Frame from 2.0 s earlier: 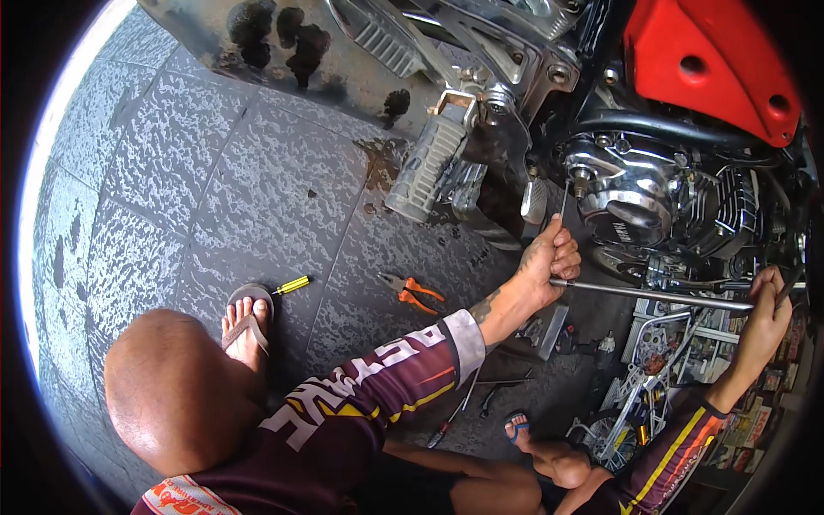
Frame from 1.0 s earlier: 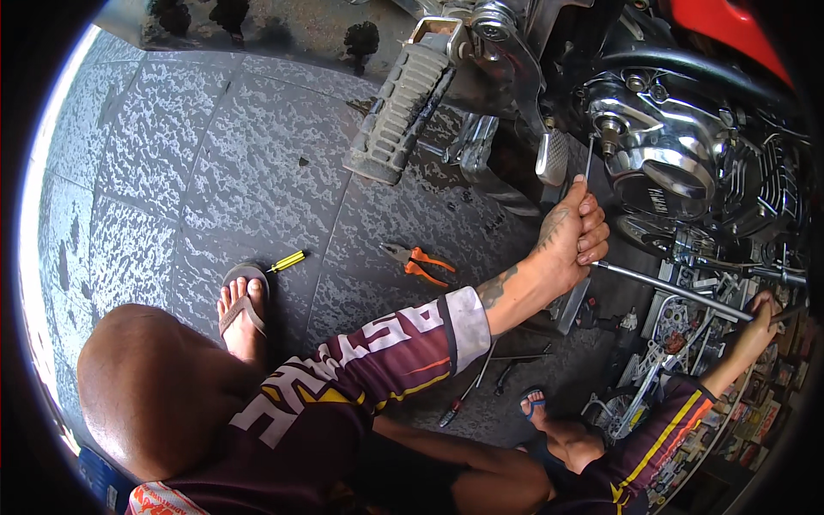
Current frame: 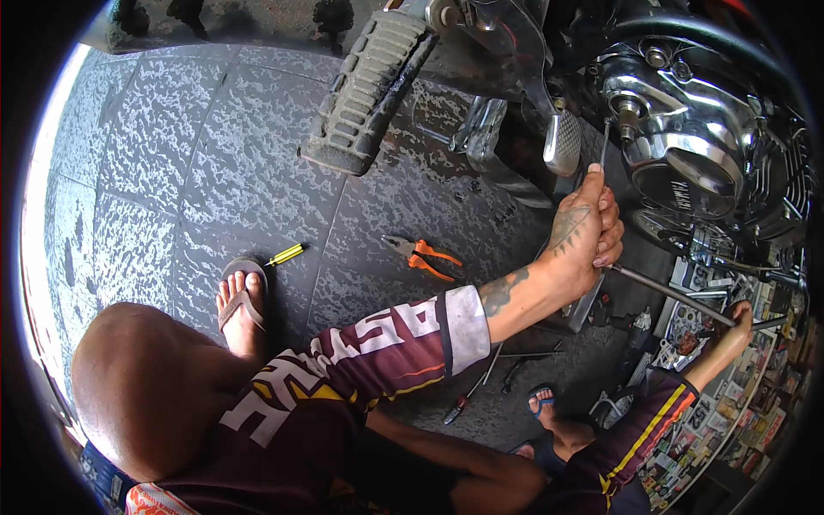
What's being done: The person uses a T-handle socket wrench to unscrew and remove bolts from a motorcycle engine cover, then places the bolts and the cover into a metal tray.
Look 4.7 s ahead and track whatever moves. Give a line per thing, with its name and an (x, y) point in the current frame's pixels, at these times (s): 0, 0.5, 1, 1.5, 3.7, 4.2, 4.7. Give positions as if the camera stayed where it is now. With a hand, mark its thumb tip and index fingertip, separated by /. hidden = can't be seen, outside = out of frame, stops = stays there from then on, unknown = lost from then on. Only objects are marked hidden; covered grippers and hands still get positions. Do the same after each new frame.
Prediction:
long T-handle socket wrench: (680, 297) (679, 297) (670, 298) (666, 297) (683, 350) (666, 321) (563, 183)
L-shaped steel hex key: (601, 178) (601, 175) (601, 172) (601, 170) (595, 229) (609, 217) (609, 197)
right hand: (742, 309)/(737, 318) (738, 306)/(732, 314) (717, 302)/(711, 309) (711, 299)/(705, 307) (750, 350)/(742, 356) (468, 362)/(465, 366) (390, 355)/(390, 364)

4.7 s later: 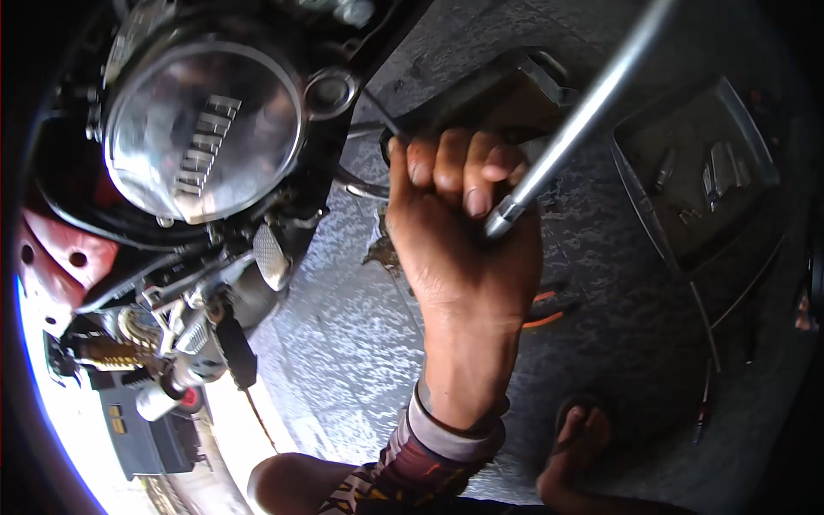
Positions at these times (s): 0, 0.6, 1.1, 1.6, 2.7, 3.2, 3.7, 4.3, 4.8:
long T-handle socket wrench: (615, 77) (547, 85) (571, 72) hidden (587, 225) (650, 240) (575, 379) (552, 386) (552, 386)
L-shaped steel hex key: (406, 142) (480, 88) (458, 94) (464, 113) (428, 129) (409, 159) (434, 169) (477, 145) (499, 124)
left hand: (468, 101)/(496, 150) (478, 92)/(480, 137) (458, 89)/(465, 156) (445, 80)/(445, 136) (406, 83)/(395, 135) (390, 91)/(366, 129) (407, 89)/(406, 91) (426, 83)/(459, 90) (449, 79)/(492, 87)

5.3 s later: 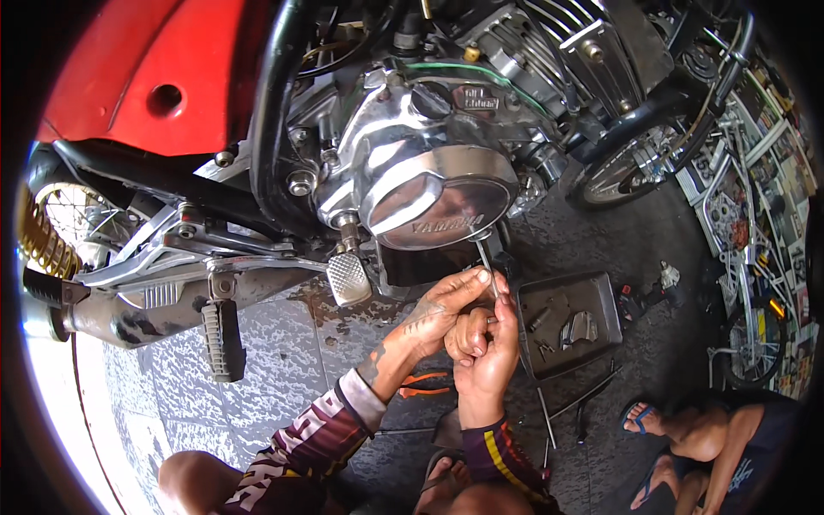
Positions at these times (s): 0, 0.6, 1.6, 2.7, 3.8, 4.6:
L-shaped steel hex key: (491, 273) (494, 284) (497, 276) (470, 269) (473, 271) (478, 270)
left hand: (481, 272)/(498, 291) (490, 267)/(501, 284) (491, 263)/(501, 281) (468, 255)/(476, 273) (472, 252)/(478, 272) (440, 218)/(461, 226)
right hand: (509, 298)/(479, 284) (492, 331)/(523, 312) (527, 286)/(508, 323) (479, 294)/(457, 310) (463, 328)/(477, 307) (490, 306)/(490, 303)

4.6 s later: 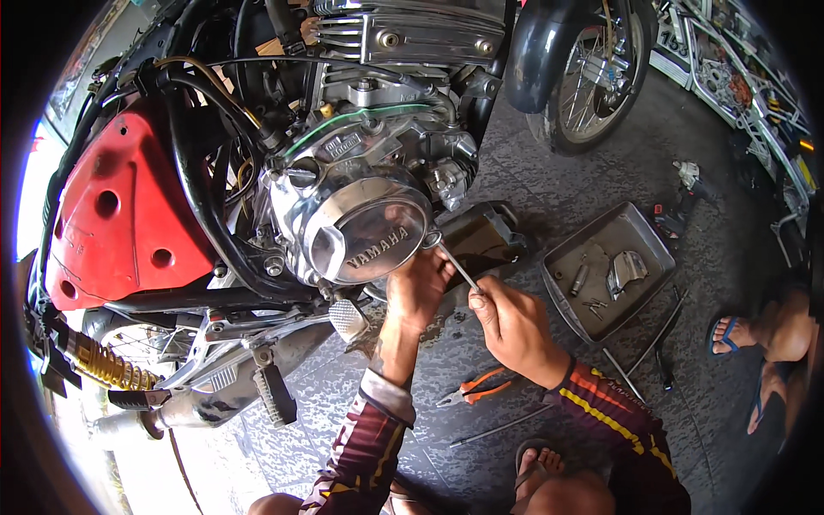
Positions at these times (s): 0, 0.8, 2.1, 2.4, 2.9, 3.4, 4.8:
L-shaped steel hex key: (460, 269) (444, 261) (442, 270) (440, 273) (448, 271) (455, 263) (468, 265)
left hand: (411, 239)/(435, 237) (403, 232)/(418, 226) (407, 233)/(418, 226) (406, 233)/(415, 227) (401, 231)/(413, 229) (404, 232)/(416, 228) (418, 232)/(430, 229)
right hand: (474, 298)/(479, 294) (472, 286)/(486, 291) (478, 282)/(456, 317) (478, 283)/(453, 321) (480, 282)/(468, 313) (480, 294)/(493, 284) (479, 292)/(478, 282)

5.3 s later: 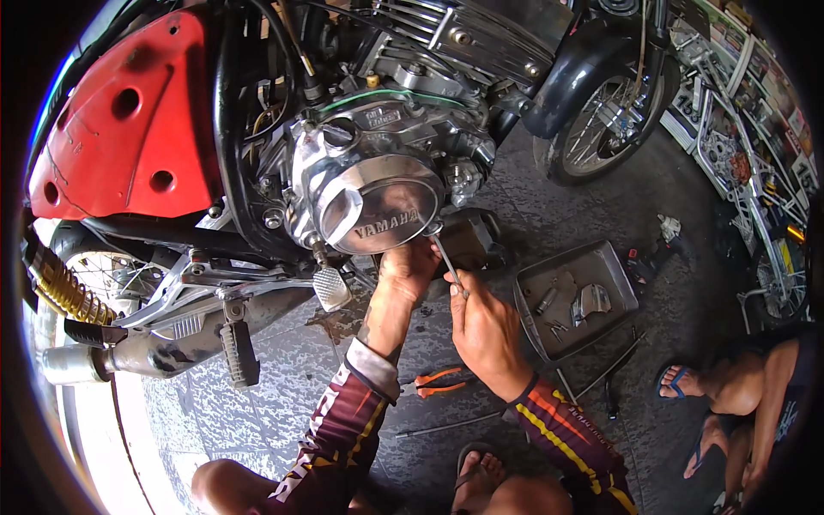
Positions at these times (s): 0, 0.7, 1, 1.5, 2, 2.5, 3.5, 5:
long T-handle socket wrench: (461, 424) (461, 424) (461, 424) (461, 424) (461, 424) (461, 424) (514, 396) (408, 221)
L-shaped steel hex key: (449, 264) (451, 264) (453, 262) (457, 263) (456, 246) (456, 273) (458, 259) (467, 246)
left hand: (407, 218)/(419, 220) (413, 220)/(427, 222) (412, 219)/(426, 222) (429, 232)/(440, 230) (440, 237)/(461, 239) (435, 238)/(451, 248) (440, 230)/(454, 238) (455, 230)/(462, 238)
right hand: (459, 286)/(456, 276) (456, 294)/(457, 275) (456, 292)/(457, 275) (449, 285)/(458, 273) (462, 266)/(474, 283) (521, 373)/(529, 373) (635, 337)/(640, 344) outside

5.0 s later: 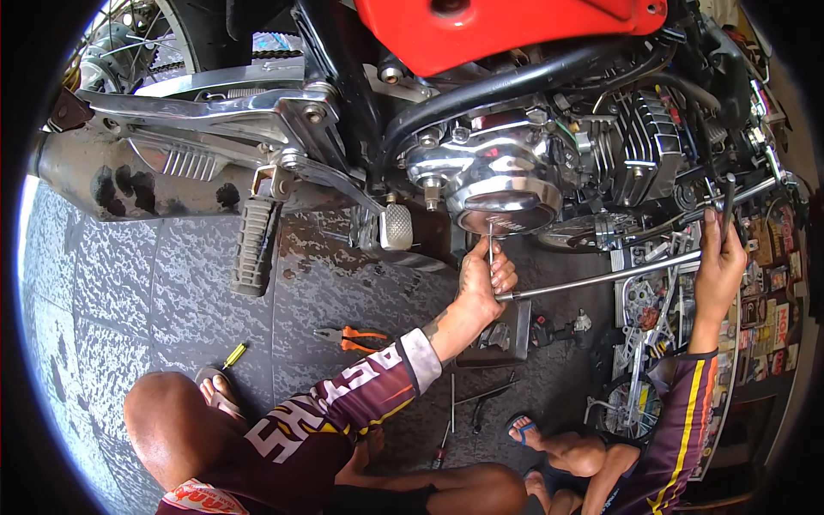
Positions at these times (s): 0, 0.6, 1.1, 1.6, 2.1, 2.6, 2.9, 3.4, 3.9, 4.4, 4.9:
long T-handle socket wrench: (608, 277) (605, 277) (598, 286) (596, 289) (589, 292) (582, 296) (578, 295) (572, 299) (553, 303) (533, 312) (507, 294)
L-shaped steel hex key: (491, 255) (488, 255) (490, 258) (490, 259) (490, 258) (492, 260) (490, 259) (492, 260) (492, 263) (474, 261) (469, 255)
left hand: (485, 235)/(495, 247) (483, 233)/(493, 247) (484, 235)/(494, 248) (484, 236)/(494, 248) (484, 236)/(494, 248) (484, 236)/(495, 249) (483, 235)/(495, 249) (486, 235)/(497, 250) (482, 234)/(495, 247) (471, 227)/(485, 242) (471, 220)/(484, 235)
right hand: (710, 213)/(706, 209) (704, 221)/(699, 222) (694, 242)/(686, 247) (693, 246)/(682, 259) (679, 257)/(669, 273) (669, 263)/(660, 280) (663, 266)/(655, 285) (650, 271)/(643, 290) (618, 283)/(611, 300) (589, 298)/(581, 315) (558, 280)/(548, 296)

